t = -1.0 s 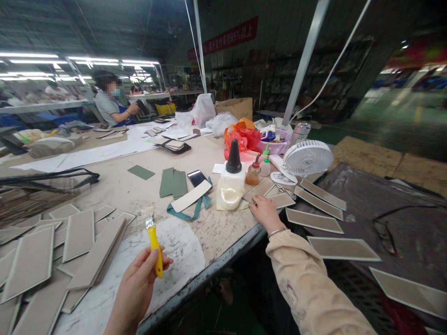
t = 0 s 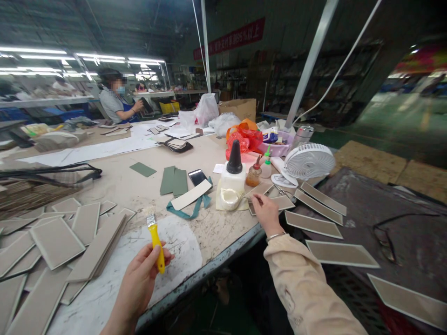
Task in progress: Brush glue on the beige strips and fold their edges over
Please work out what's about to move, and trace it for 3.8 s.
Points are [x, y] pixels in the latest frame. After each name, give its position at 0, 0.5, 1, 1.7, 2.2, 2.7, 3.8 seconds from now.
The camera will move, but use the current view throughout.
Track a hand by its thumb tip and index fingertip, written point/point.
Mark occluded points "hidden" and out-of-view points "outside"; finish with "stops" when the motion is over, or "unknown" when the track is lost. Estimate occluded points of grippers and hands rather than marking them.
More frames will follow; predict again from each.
yellow-handled glue brush: [156, 242] [145, 250] [130, 254] [149, 250] [148, 251] [152, 249] [154, 251]
beige strip with pale edges: [259, 191] [269, 176] [166, 257] [185, 266] [223, 231] [271, 190] [264, 192]
left hand: [161, 246]/[164, 245] [159, 252]/[156, 250] [156, 250]/[163, 242] [170, 250]/[166, 266] [167, 247]/[173, 252] [172, 247]/[173, 251] [174, 248]/[174, 251]
right hand: [254, 197]/[254, 197] [260, 215]/[275, 201] [189, 280]/[187, 255] [183, 262]/[196, 270] [229, 219]/[231, 229] [278, 185]/[275, 192] [261, 192]/[261, 193]

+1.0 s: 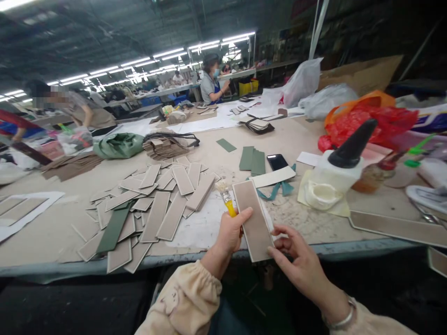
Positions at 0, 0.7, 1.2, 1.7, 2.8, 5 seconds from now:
yellow-handled glue brush: [230, 205] [242, 208] stops
beige strip with pale edges: [253, 220] [268, 236] [315, 224] [407, 204] [382, 204] [377, 205]
left hand: [253, 210]/[251, 207] [262, 216]/[252, 227] [258, 213]/[257, 219] [260, 215]/[255, 218] [260, 216]/[254, 219] [263, 217]/[252, 219]
right hand: [273, 248]/[274, 228] [271, 231]/[279, 245] [339, 215]/[334, 227] [439, 200]/[421, 209] [381, 202]/[377, 202] outside

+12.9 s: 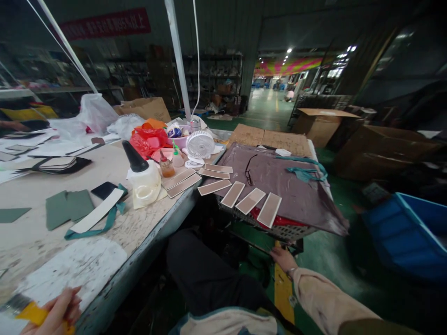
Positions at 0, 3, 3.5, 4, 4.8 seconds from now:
yellow-handled glue brush: hidden [48, 307] [23, 324] outside outside
cloth-covered crate cart: [272, 191] hidden [242, 216] stops

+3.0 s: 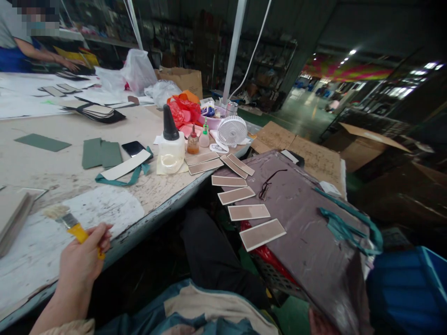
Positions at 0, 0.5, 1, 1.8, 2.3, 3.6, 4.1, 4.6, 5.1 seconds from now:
yellow-handled glue brush: [78, 233] [59, 239] [38, 248] [25, 245] [17, 229] hidden [120, 165] [115, 158] [132, 169]
green strip with cream back: [92, 153] [92, 153] [92, 153] [92, 153] [92, 153] hidden [90, 152] [2, 200] [116, 220]
left hand: [112, 224]/[108, 230] [99, 228]/[96, 234] [76, 233]/[83, 236] [32, 228]/[78, 226] [15, 219]/[61, 204] unknown

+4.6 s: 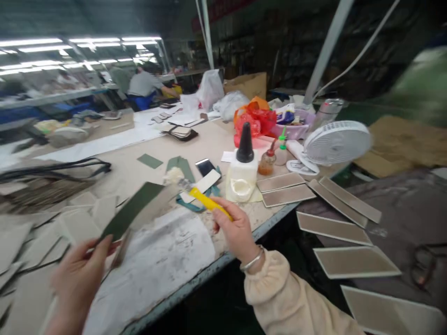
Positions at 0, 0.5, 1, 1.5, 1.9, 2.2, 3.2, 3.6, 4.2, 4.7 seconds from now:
yellow-handled glue brush: [204, 199] [218, 211] [196, 233] [183, 248] [179, 253] [181, 250] [197, 237] [182, 252] [217, 224] [181, 259]
green strip with cream back: [131, 212] [191, 249] [190, 253] [185, 256] [186, 254] [187, 253] [190, 251] [188, 252] [192, 247] [187, 249]
left hand: [111, 234]/[111, 239] [154, 280]/[164, 269] [162, 289]/[169, 282] [162, 287]/[169, 283] [164, 285]/[167, 285] stops
right hand: [217, 211]/[211, 200] [229, 203]/[228, 203] [196, 227]/[199, 227] [182, 242]/[189, 242] [177, 249]/[184, 250] [182, 244]/[194, 258] [196, 235]/[200, 232] [182, 252]/[185, 248] [214, 219]/[224, 225] [179, 255]/[186, 253]

